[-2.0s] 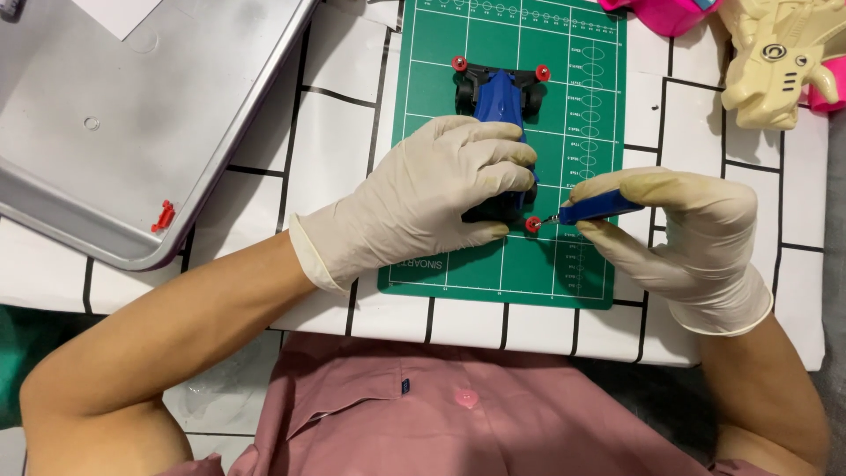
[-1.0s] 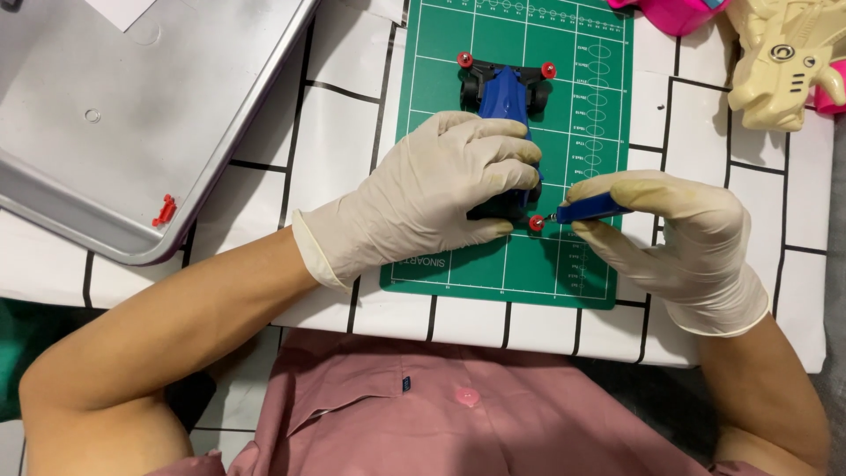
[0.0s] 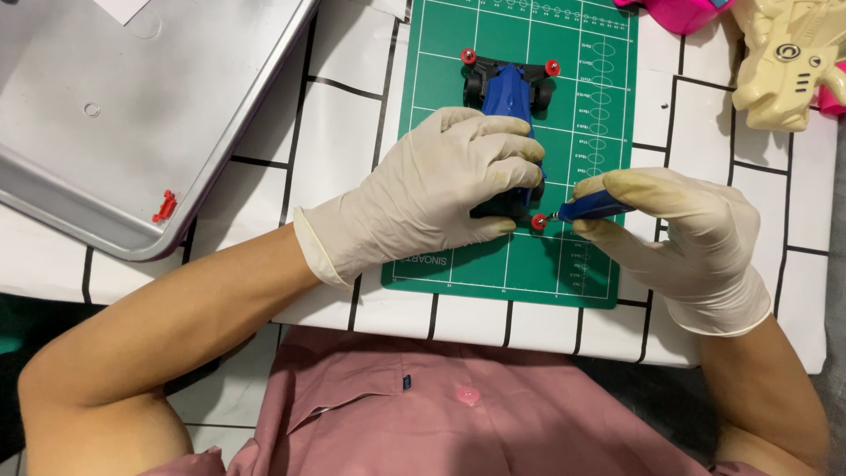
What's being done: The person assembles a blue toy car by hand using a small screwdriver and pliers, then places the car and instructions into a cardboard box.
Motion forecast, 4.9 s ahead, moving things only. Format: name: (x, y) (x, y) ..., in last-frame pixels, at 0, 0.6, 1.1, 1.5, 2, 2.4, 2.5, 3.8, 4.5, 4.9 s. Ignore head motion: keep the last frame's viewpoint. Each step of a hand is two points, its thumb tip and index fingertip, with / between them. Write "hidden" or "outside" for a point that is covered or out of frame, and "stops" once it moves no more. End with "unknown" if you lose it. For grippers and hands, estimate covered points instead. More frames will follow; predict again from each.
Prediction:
blue-handled screwdriver: (592, 206) (591, 212) (624, 202) (635, 197) (630, 209) (624, 215) (619, 217) (609, 239) (600, 218) (595, 216)
left hand: (512, 229)/(537, 180) (512, 231)/(536, 181) (546, 246)/(549, 201) (559, 230)/(540, 216) (559, 227)/(528, 218) (557, 229)/(527, 219) (557, 229)/(528, 218) (551, 210)/(524, 212) (522, 251)/(549, 195) (532, 244)/(543, 206)
right hand: (570, 217)/(593, 193) (567, 222)/(586, 197) (603, 221)/(671, 173) (612, 212)/(698, 166) (609, 222)/(694, 188) (599, 234)/(674, 197) (593, 235)/(663, 201) (576, 244)/(616, 212) (575, 214)/(606, 178) (573, 209)/(599, 173)

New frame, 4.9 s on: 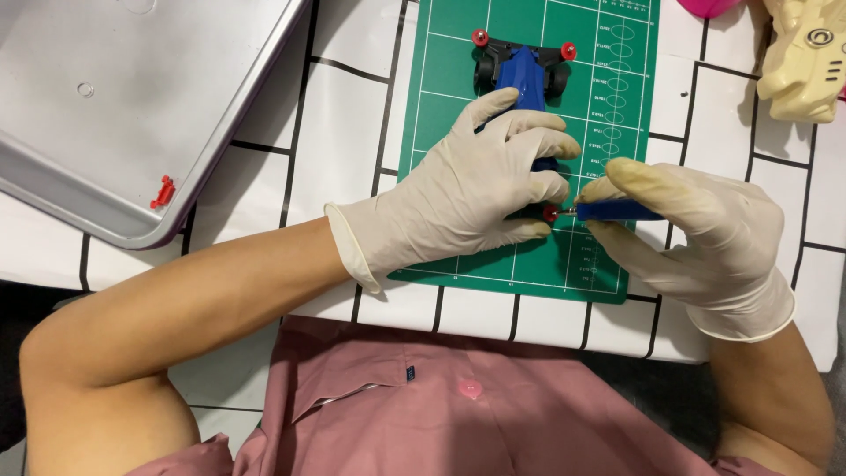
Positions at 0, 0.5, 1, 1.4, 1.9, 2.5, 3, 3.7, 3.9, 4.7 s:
blue-handled screwdriver: (611, 210) (605, 210) (597, 209) (597, 210) (607, 212) (603, 212) (603, 210) (602, 212) (600, 218) (593, 223)
left hand: (542, 237)/(556, 198) (550, 235)/(551, 204) (548, 228)/(556, 204) (548, 224)/(551, 208) (550, 220)/(549, 211) stops
right hand: (587, 202)/(618, 166) (585, 200)/(611, 164) (577, 204)/(600, 176) (584, 210)/(604, 172) (596, 207)/(627, 178) (621, 213)/(631, 185) (631, 199)/(639, 189) (634, 201)/(637, 187) (610, 215)/(628, 197) (608, 238)/(618, 207)

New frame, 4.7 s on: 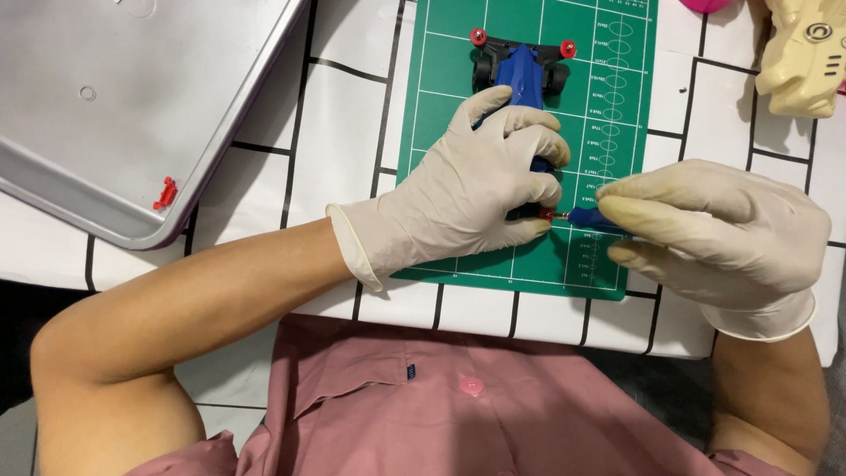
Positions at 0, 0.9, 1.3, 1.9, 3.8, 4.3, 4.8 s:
blue-handled screwdriver: (592, 219) (590, 216) (591, 219) (589, 222) (722, 161) (736, 157) (740, 146)
right hand: (608, 234)/(617, 204) (612, 199)/(619, 196) (611, 206)/(617, 205) (610, 216)/(614, 211) (763, 161)/(726, 124) (779, 152)/(782, 98) (808, 126)/(798, 65)

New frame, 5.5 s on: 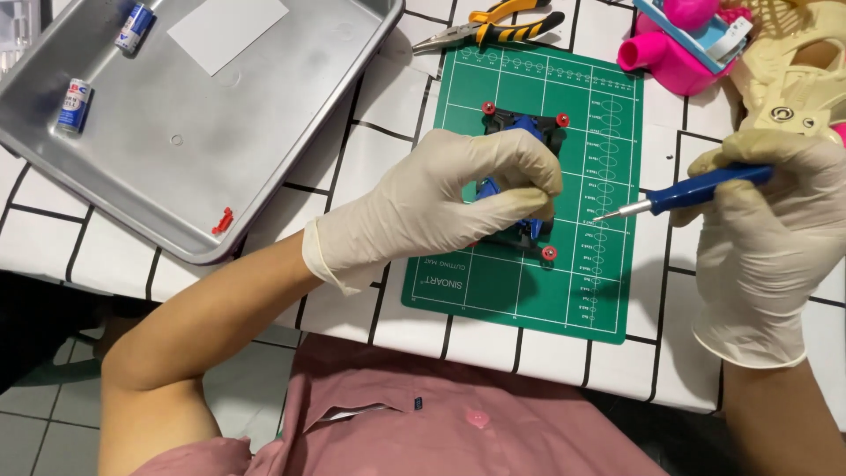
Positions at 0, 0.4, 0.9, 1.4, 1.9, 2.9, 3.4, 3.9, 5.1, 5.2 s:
blue-handled screwdriver: (687, 193) (640, 221) (624, 232) (602, 244) (600, 244) (601, 237) (598, 238) (596, 238) (597, 243) (600, 245)
tiny metal screw: hidden hidden (550, 208) (536, 215) (539, 216) hidden hidden hidden (515, 215) (515, 220)
left hand: (549, 202)/(551, 198) (541, 202)/(542, 192) (535, 191)/(535, 185) (535, 212)/(533, 207) (535, 215)/(535, 207) (538, 219)/(542, 196) (541, 222)/(545, 194) (538, 223)/(538, 201) (545, 242)/(545, 195) (546, 244)/(545, 199)
right hand: (723, 175)/(745, 152) (638, 228)/(691, 202) (620, 254)/(667, 239) (608, 267)/(640, 239) (624, 273)/(638, 238) (602, 254)/(637, 247) (600, 253)/(633, 251) (599, 251)/(633, 248) (577, 253)/(620, 239) (578, 250)/(618, 240)

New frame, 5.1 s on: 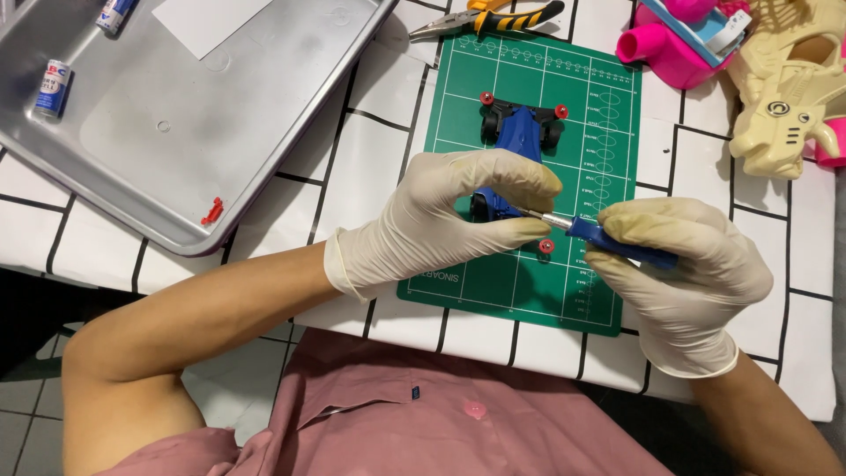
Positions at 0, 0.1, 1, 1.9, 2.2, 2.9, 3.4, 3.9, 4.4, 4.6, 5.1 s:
blue-handled screwdriver: (601, 238) (604, 240) (536, 193) (510, 206) (506, 210) (499, 219) (495, 222) (495, 221) (489, 228) (485, 230) (480, 236)
tiny metal screw: (518, 209) (518, 213) (468, 230) (460, 233) (459, 234) hidden hidden hidden hidden hidden hidden
left hand: (552, 237)/(553, 188) (553, 238)/(553, 192) (458, 170)/(463, 163) (452, 188)/(483, 161) (444, 210)/(481, 178) (452, 239)/(463, 236) (452, 237)/(464, 238) stops
right hand: (580, 247)/(625, 234) (581, 244)/(623, 235) (524, 218)/(580, 157) (498, 222)/(526, 174) (494, 224)/(521, 186) (491, 227)/(510, 197) (488, 223)/(502, 205) (505, 213)/(516, 197) (503, 224)/(509, 217) (507, 219)/(499, 221) (494, 232)/(492, 223)

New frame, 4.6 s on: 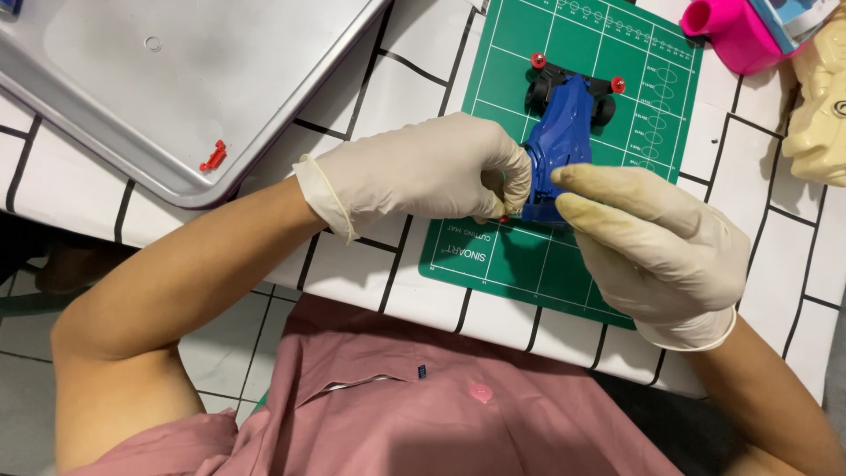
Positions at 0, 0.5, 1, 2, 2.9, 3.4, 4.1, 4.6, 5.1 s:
blue-handled screwdriver: (545, 213) (541, 220) (539, 219) (536, 224) (544, 221) (553, 213) (592, 87) hidden hidden
left hand: (491, 212)/(507, 219) (495, 209)/(511, 217) (498, 209)/(512, 219) (500, 211)/(514, 220) (500, 211)/(513, 219) (499, 212)/(511, 221) (493, 212)/(509, 222) (463, 192)/(487, 219) (481, 180)/(505, 199)
right hand: (569, 203)/(568, 205) (555, 216)/(560, 207) (555, 211)/(558, 208) (543, 223)/(555, 212) (545, 214)/(571, 194) (555, 209)/(576, 179) (606, 79)/(630, 32) outside outside

